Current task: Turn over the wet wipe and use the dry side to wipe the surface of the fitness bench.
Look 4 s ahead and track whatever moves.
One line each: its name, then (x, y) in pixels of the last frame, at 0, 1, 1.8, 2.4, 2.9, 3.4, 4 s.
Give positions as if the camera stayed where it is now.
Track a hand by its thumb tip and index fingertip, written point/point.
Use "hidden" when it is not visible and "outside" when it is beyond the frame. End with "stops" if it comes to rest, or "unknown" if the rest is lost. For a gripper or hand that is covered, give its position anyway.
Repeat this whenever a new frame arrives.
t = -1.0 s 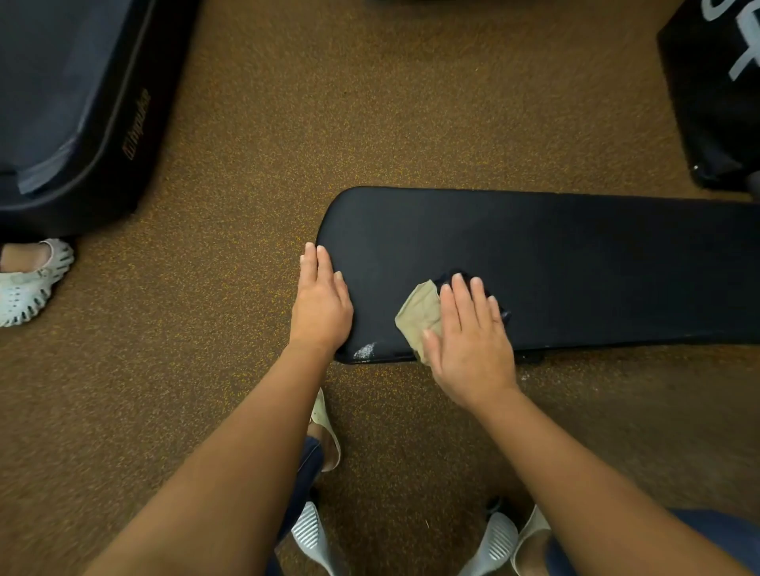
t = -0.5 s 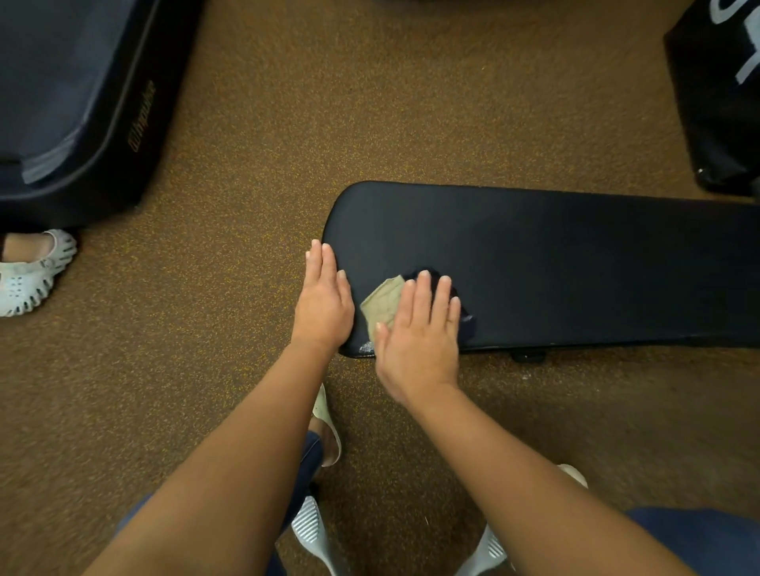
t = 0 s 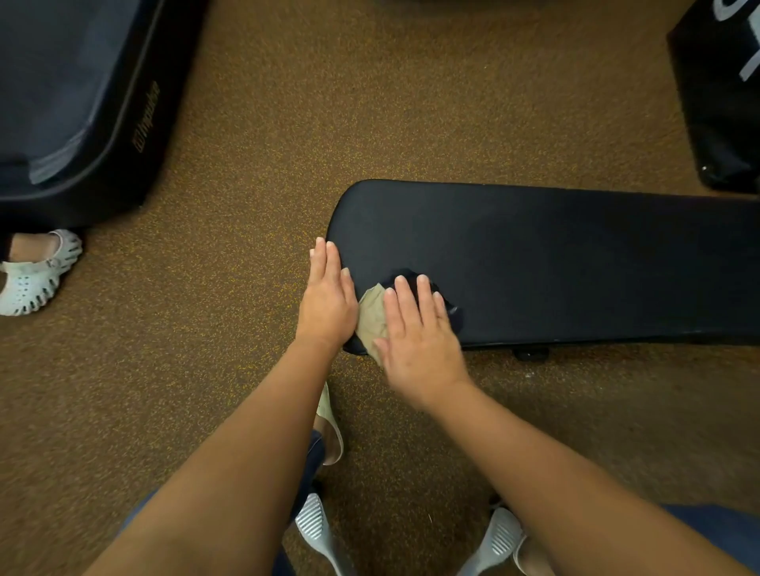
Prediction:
beige and black wipe cloth: (401, 315) (416, 317) (382, 313) (383, 302) (374, 291) (383, 301) (363, 301)
left hand: (345, 266)/(327, 239) (344, 268)/(327, 239) (342, 271)/(327, 242) (339, 271)/(327, 242) (333, 270)/(322, 241) (333, 256)/(324, 227) (334, 239)/(330, 213)
right hand: (379, 334)/(393, 286) (413, 344)/(401, 300) (368, 338)/(364, 289) (366, 316)/(375, 267) (350, 313)/(362, 265) (372, 322)/(380, 271) (342, 330)/(354, 277)

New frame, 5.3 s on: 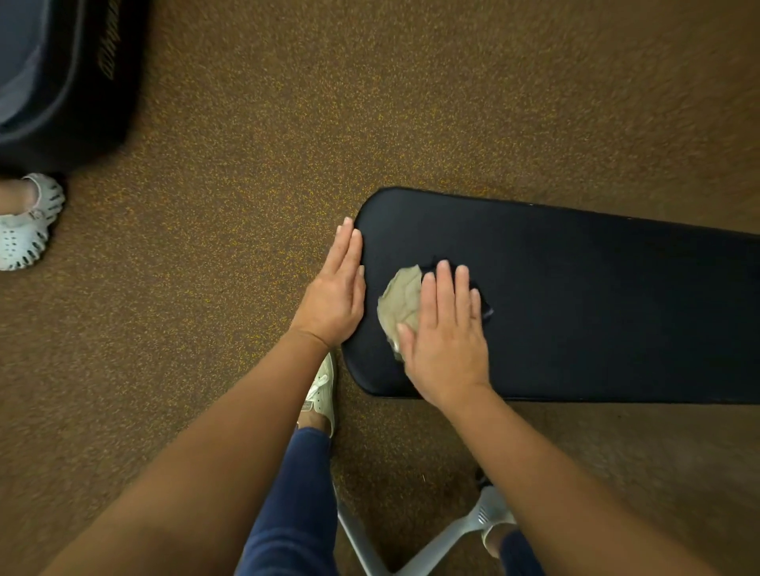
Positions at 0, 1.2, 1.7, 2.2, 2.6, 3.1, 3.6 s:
beige and black wipe cloth: (429, 309) (430, 254) (409, 302) (420, 335) (487, 357) outside outside
left hand: (363, 267)/(355, 228) (365, 262)/(360, 227) (376, 273)/(368, 236) (395, 312)/(393, 292) (483, 330)/(493, 317) outside outside
right hand: (408, 322)/(438, 273) (399, 265)/(432, 221) (382, 331)/(387, 284) (421, 359)/(418, 324) (489, 340)/(508, 286) outside outside

